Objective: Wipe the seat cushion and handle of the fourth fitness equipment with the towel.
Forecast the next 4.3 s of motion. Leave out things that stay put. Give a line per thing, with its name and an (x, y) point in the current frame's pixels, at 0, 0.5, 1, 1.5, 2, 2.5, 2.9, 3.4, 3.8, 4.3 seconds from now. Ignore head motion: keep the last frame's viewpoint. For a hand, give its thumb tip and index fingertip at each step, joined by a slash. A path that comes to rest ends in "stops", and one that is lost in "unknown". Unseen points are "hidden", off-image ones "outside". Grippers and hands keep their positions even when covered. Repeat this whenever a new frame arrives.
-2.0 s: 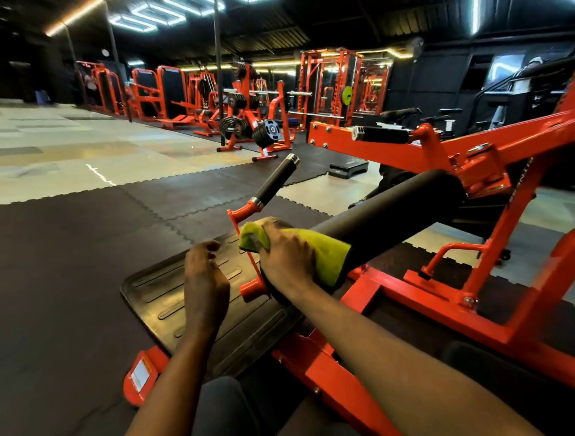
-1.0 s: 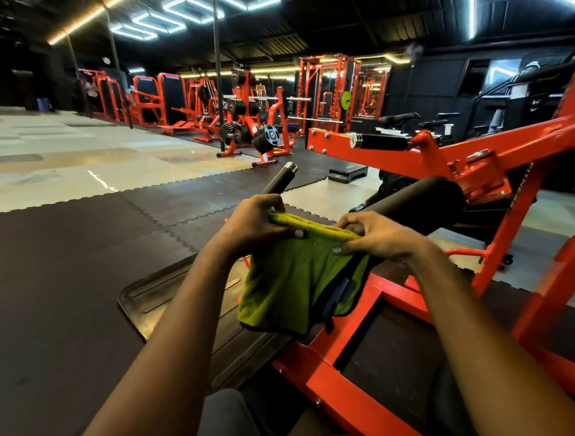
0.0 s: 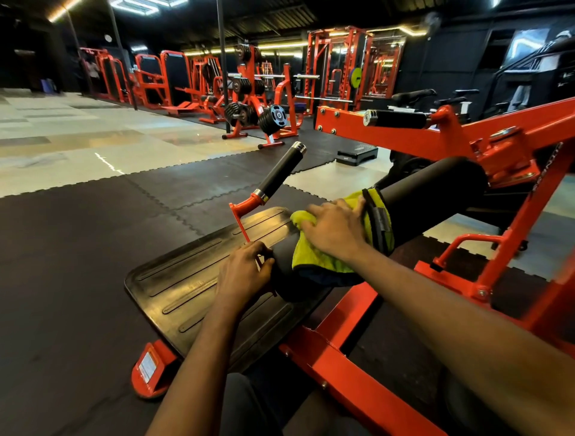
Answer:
yellow-green towel with dark backing: (343, 238) (349, 233) (378, 223) (406, 209) (436, 188) (443, 177) (433, 183) (406, 195) (364, 219) (310, 246)
left hand: (270, 257)/(269, 250) (272, 257)/(267, 249) (291, 247)/(285, 237) (320, 238)/(314, 226) (321, 241)/(316, 229) (334, 267)/(324, 248) (315, 272)/(308, 251) (293, 273)/(284, 254) (259, 280)/(263, 275) (263, 275)/(258, 258)
right hand: (298, 220)/(303, 211) (315, 220)/(314, 212) (344, 211)/(342, 202) (382, 191)/(379, 184) (421, 166)/(417, 159) (405, 167)/(405, 157) (393, 174)/(396, 169) (361, 195)/(366, 193) (320, 217)/(323, 212) (265, 250)/(266, 238)

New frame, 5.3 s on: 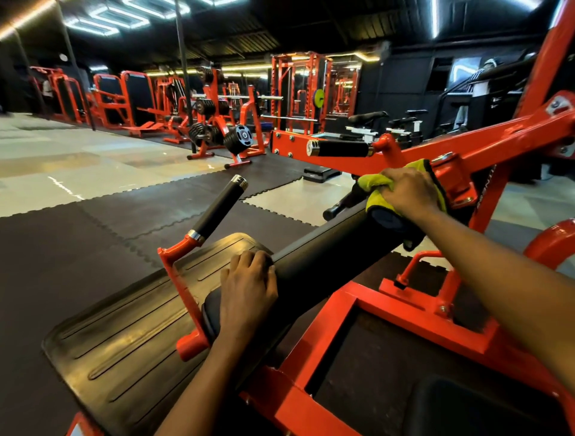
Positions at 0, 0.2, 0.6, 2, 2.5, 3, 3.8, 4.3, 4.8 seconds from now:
yellow-green towel with dark backing: (402, 198) (391, 198) (343, 237) (398, 212) (389, 215) (360, 227) (279, 277) (278, 279) (375, 222)
black padded roller cushion: (331, 259) (328, 257) (324, 262) (323, 264) (320, 266) (322, 268) (322, 265) (326, 261) (321, 263)
left hand: (273, 268)/(269, 263) (273, 271)/(268, 263) (235, 301)/(237, 284) (248, 315)/(241, 297) (247, 314)/(241, 298) (240, 322)/(238, 294) (185, 344)/(189, 317) (215, 312)/(210, 292) (267, 277)/(261, 267)
right hand: (376, 185)/(380, 180) (345, 197)/(347, 189) (290, 243)/(295, 236) (352, 200)/(360, 194) (336, 209)/(343, 207) (307, 226)/(318, 226) (216, 288)/(225, 274) (227, 284)/(232, 269) (345, 215)/(351, 210)

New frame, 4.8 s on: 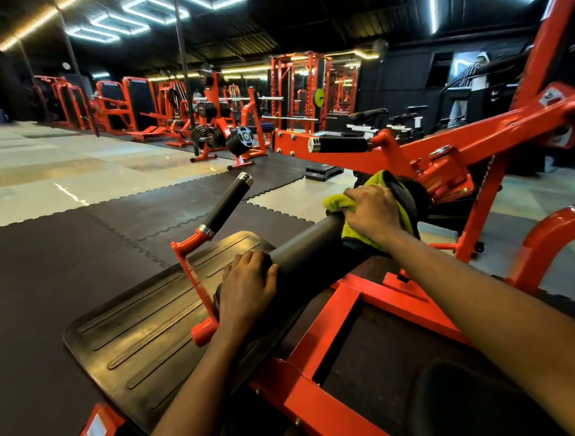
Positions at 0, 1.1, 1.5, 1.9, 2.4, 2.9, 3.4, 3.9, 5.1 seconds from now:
yellow-green towel with dark backing: (376, 213) (372, 207) (351, 227) (307, 254) (273, 280) (329, 251) (387, 197) (383, 205) (272, 279)
left hand: (274, 266)/(268, 258) (273, 288)/(271, 275) (244, 298)/(240, 284) (232, 315)/(236, 293) (214, 316)/(207, 292) (240, 295)/(230, 276) (259, 293)/(246, 279) (250, 294)/(246, 283) (206, 313)/(202, 292)
right hand: (346, 207)/(352, 203) (331, 200)/(337, 198) (299, 224)/(308, 226) (251, 258)/(261, 249) (225, 294)/(225, 276) (287, 248)/(291, 240) (354, 186)/(358, 182) (333, 198)/(338, 194) (228, 290)/(227, 275)

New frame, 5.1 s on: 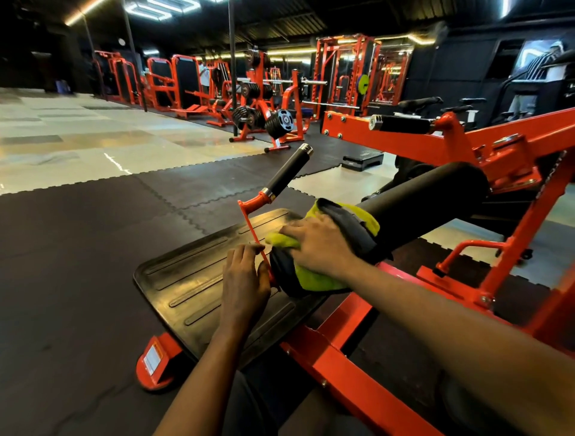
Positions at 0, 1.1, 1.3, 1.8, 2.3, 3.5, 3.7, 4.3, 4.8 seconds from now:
yellow-green towel with dark backing: (325, 244) (394, 211) (363, 231) (473, 188) (423, 194) (364, 246) (439, 200) (352, 223) (389, 25)
left hand: (266, 264)/(263, 246) (293, 261)/(292, 251) (296, 258)/(294, 246) (296, 248)/(294, 243) (288, 242)/(287, 240) (294, 251)/(289, 239) (294, 253)/(289, 240) (286, 199)/(297, 181) (332, 7)/(351, 21)
right hand: (285, 248)/(283, 236) (359, 204)/(359, 198) (320, 228)/(322, 221) (451, 166)/(461, 163) (398, 175)/(402, 167) (359, 229)/(351, 213) (430, 179)/(434, 171) (340, 174)/(338, 176) outside

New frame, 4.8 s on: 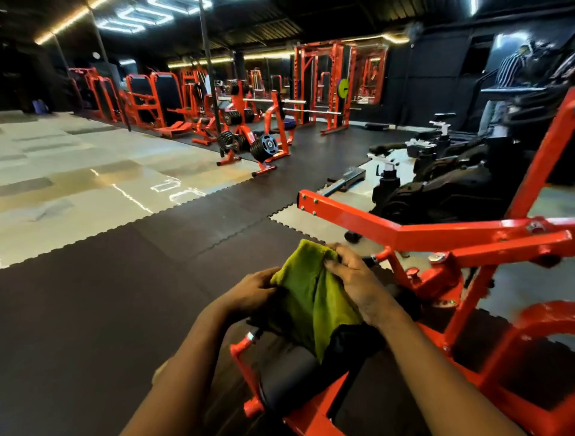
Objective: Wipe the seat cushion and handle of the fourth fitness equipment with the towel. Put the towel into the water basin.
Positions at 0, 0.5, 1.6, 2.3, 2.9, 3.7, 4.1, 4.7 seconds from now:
yellow-green towel with dark backing: (314, 304) (151, 191) hidden hidden hidden hidden hidden hidden
left hand: (277, 293)/(294, 276) (154, 139)/(149, 152) unknown
right hand: (322, 261)/(316, 257) (214, 154)/(230, 139) unknown

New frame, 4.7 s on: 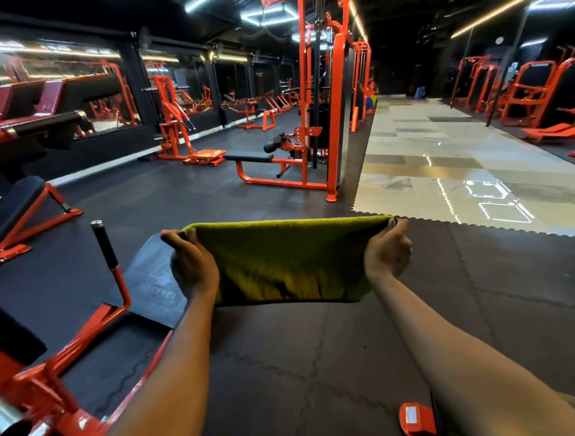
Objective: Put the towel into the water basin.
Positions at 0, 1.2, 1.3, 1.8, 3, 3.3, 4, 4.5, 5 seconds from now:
yellow-green towel with dark backing: (287, 261) (285, 261) (291, 248) (289, 192) (251, 143) (237, 139) (218, 129) (208, 124) (202, 120)
left hand: (186, 231)/(183, 236) (254, 247)/(260, 230) (264, 241)/(265, 233) (275, 172)/(269, 178) (238, 133)/(236, 133) (226, 131)/(225, 132) (208, 121)/(207, 121) (199, 118)/(199, 119) (195, 115)/(194, 115)
right hand: (394, 222)/(394, 227) (297, 232)/(292, 223) (305, 221)/(299, 212) (301, 177)/(304, 179) (258, 131)/(259, 135) (244, 129)/(246, 133) (223, 119)/(224, 123) (213, 117)/(214, 120) (207, 114)/(208, 115)

